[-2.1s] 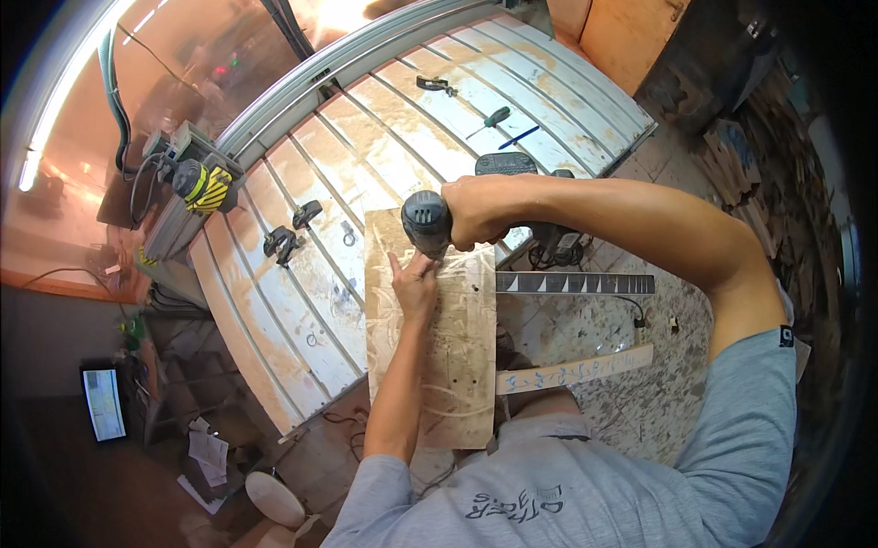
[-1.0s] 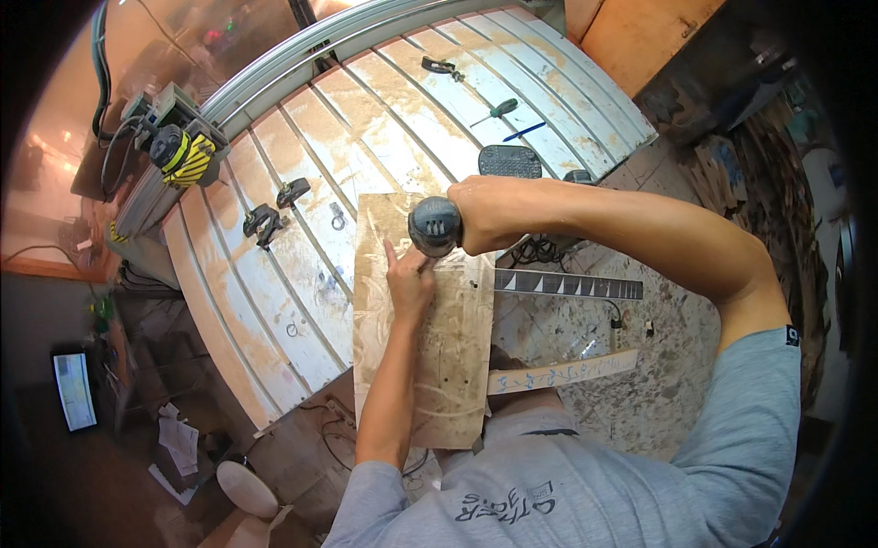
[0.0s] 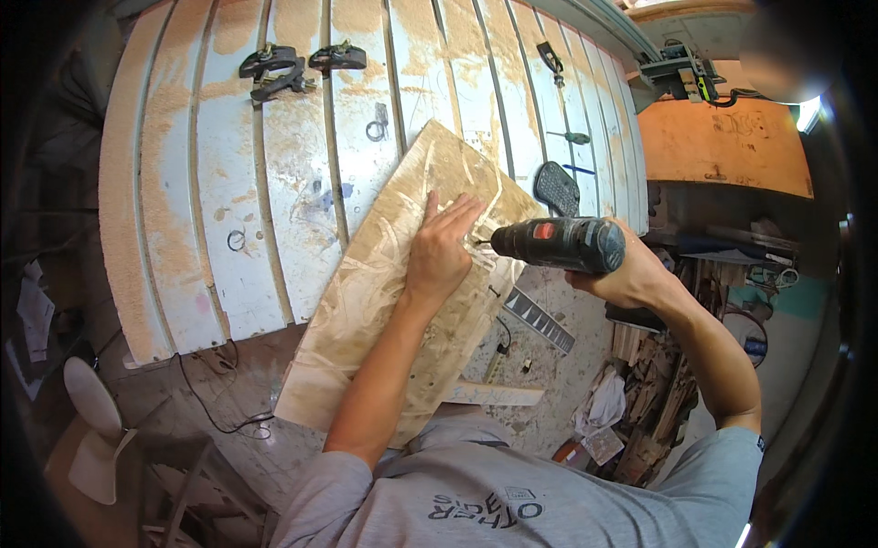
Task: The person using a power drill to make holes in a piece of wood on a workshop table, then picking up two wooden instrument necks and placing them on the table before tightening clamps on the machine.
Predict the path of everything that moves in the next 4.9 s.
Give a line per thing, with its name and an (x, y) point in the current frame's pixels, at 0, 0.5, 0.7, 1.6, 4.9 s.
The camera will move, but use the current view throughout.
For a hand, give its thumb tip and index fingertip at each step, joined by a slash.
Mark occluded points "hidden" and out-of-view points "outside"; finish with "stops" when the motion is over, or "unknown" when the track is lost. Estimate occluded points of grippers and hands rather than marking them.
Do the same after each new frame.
left hand: (448, 237)/(482, 201) (455, 235)/(483, 209) (453, 236)/(481, 209) (449, 233)/(482, 205) (408, 208)/(390, 211)
right hand: (575, 282)/(573, 245) (582, 284)/(582, 237) (583, 284)/(574, 234) (578, 264)/(558, 233) unknown

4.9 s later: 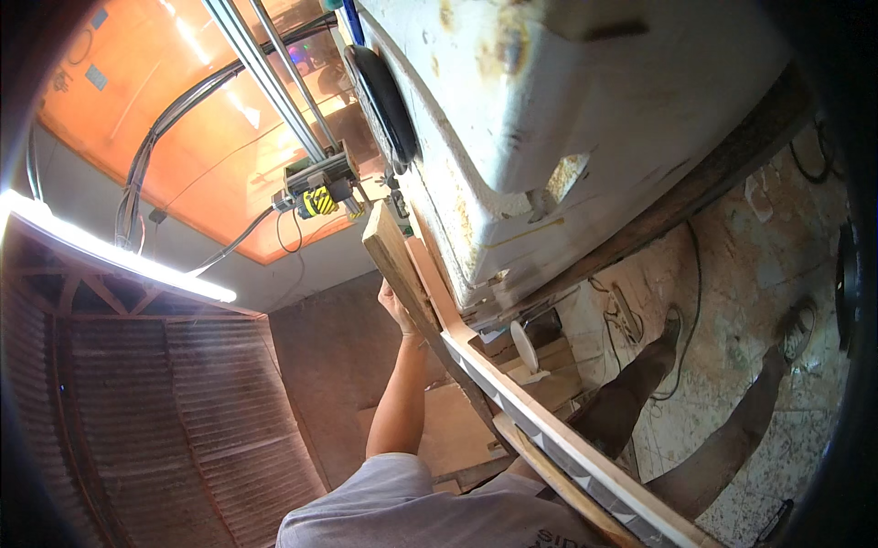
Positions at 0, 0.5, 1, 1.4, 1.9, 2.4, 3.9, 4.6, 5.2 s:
black cordless power drill: hidden hidden (768, 508) hidden hidden hidden (330, 336) (334, 345) (323, 340)
wooden board with guitar necks attached: (425, 322) (427, 317) (442, 319) (429, 319) (435, 340) (465, 343) (469, 347) (470, 347) (477, 349)
left hand: (398, 274)/(410, 272) (395, 267)/(415, 275) (398, 230)/(386, 208) (384, 223)/(395, 184) (400, 223)/(407, 206) (389, 209)/(424, 215) (384, 218)/(425, 213) (391, 217)/(423, 215) (399, 212)/(431, 211)

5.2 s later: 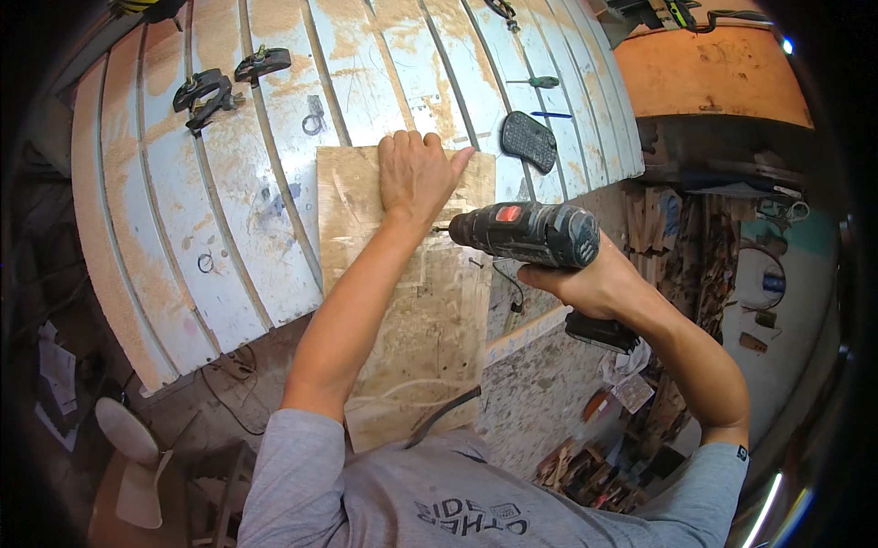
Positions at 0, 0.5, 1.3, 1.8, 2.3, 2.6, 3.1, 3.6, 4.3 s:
right hand: (518, 281)/(521, 242) (524, 275)/(520, 240) (535, 271)/(530, 236) (543, 266)/(541, 234) (543, 263)/(539, 229) (544, 268)/(543, 231) (549, 268)/(555, 233) (548, 246)/(543, 224) (514, 272)/(515, 231)

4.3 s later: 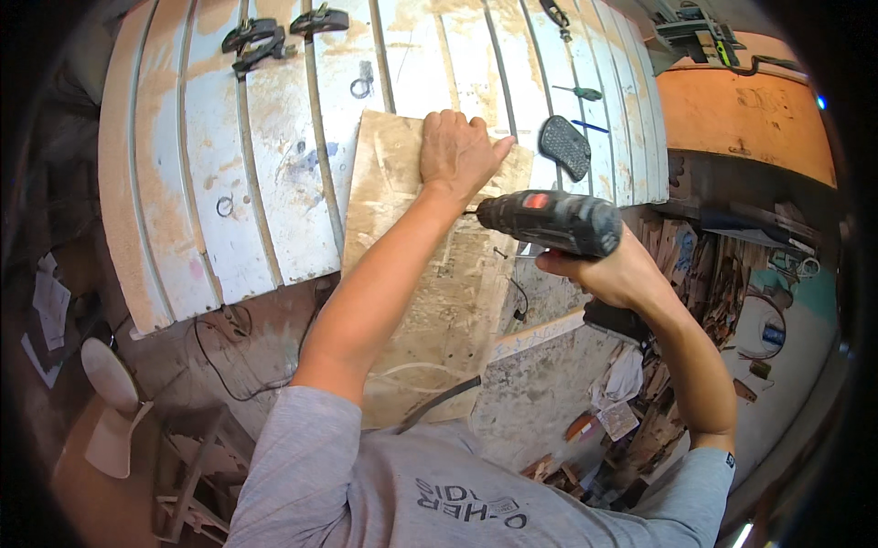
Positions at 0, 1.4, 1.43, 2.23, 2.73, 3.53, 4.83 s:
black cordless power drill: (556, 225) (616, 145) stops
wooden board with guitar necks attached: (425, 271) (436, 266) (433, 266) (415, 278) (431, 273) (431, 259) (591, 491)
left hand: (511, 139)/(468, 141) (488, 138)/(451, 135) (486, 138)/(448, 136) (485, 128)/(433, 128) (482, 127)/(435, 130) (496, 118)/(446, 136) outside/(582, 519)
right hand: (542, 263)/(547, 224) (622, 163)/(629, 139) (620, 162)/(628, 138) (514, 261)/(523, 224) (507, 255)/(514, 222) (520, 266)/(532, 239) (589, 362)/(597, 360)

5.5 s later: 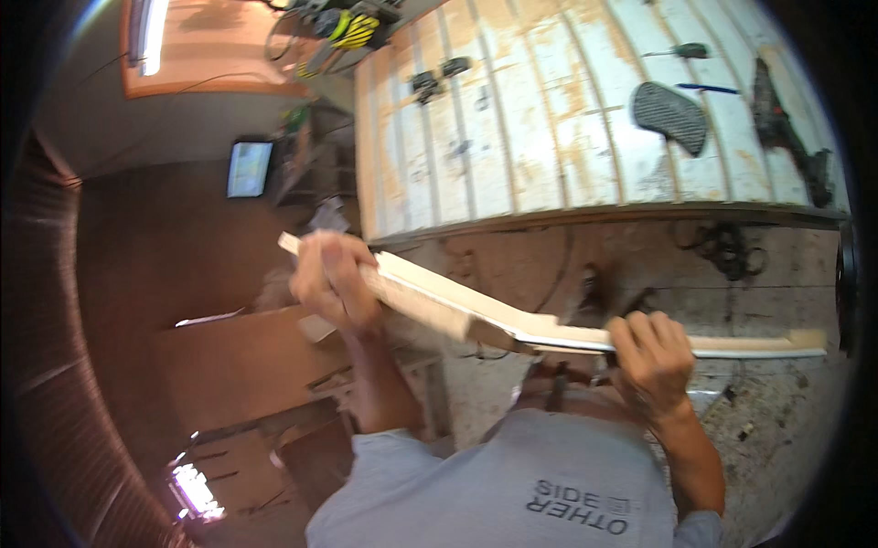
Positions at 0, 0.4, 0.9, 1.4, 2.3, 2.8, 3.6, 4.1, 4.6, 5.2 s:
black cordless power drill: (777, 123) (777, 123) (777, 123) (777, 123) (777, 123) (778, 110) (697, 328) (631, 295) (632, 291) (622, 270)
wooden board with guitar necks attached: (412, 301) (504, 218) (545, 211) (544, 216) (545, 206) (547, 205) (551, 217) stops
left hand: (328, 244)/(364, 262) (526, 68)/(511, 98) (576, 81)/(566, 103) (583, 87)/(575, 108) (589, 71)/(581, 89) stops
right hand: (620, 344)/(625, 330) (636, 271)/(644, 245) (660, 255)/(671, 236) (643, 198)/(652, 173) (720, 122)/(698, 88) (796, 156)/(774, 78) (669, 352)/(700, 314) (608, 317)/(621, 294) (613, 318)/(629, 285) (596, 299)/(616, 266)

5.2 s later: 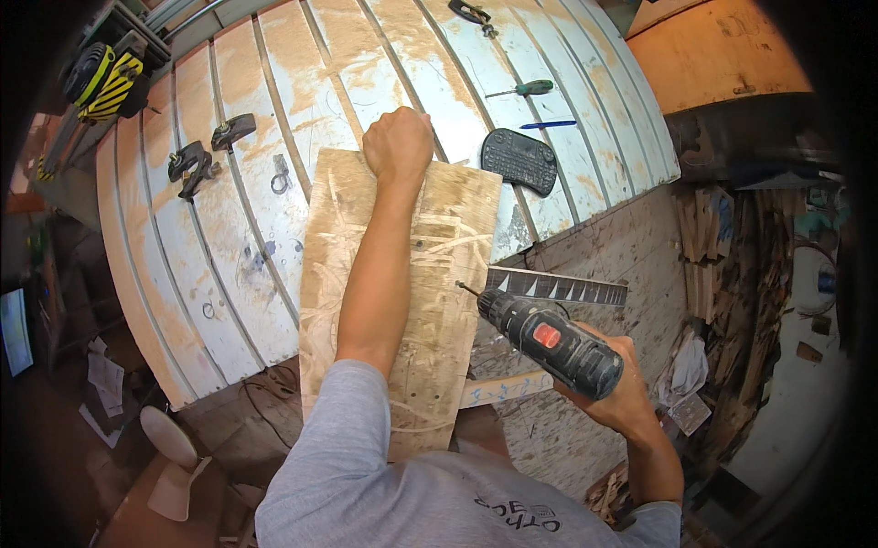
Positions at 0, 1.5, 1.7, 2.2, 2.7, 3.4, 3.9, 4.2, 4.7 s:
black cordless power drill: (554, 342) (539, 328) (533, 331) (533, 335) (532, 329) (540, 318) (533, 335) (532, 321) (576, 261)
left hand: (425, 119)/(411, 136) (419, 129)/(425, 139) (435, 120)/(423, 140) (434, 123)/(420, 140) (433, 123)/(421, 139) (434, 119)/(420, 137) (434, 120)/(423, 138) (443, 111)/(426, 133) (447, 143)/(409, 158)
right hand: (554, 382)/(557, 345) (557, 365)/(552, 319) (552, 363)/(550, 332) (550, 364)/(569, 335) (547, 352)/(569, 320) (564, 330)/(565, 296) (571, 327)/(567, 296) (567, 318)/(560, 288) (567, 314)/(575, 270)

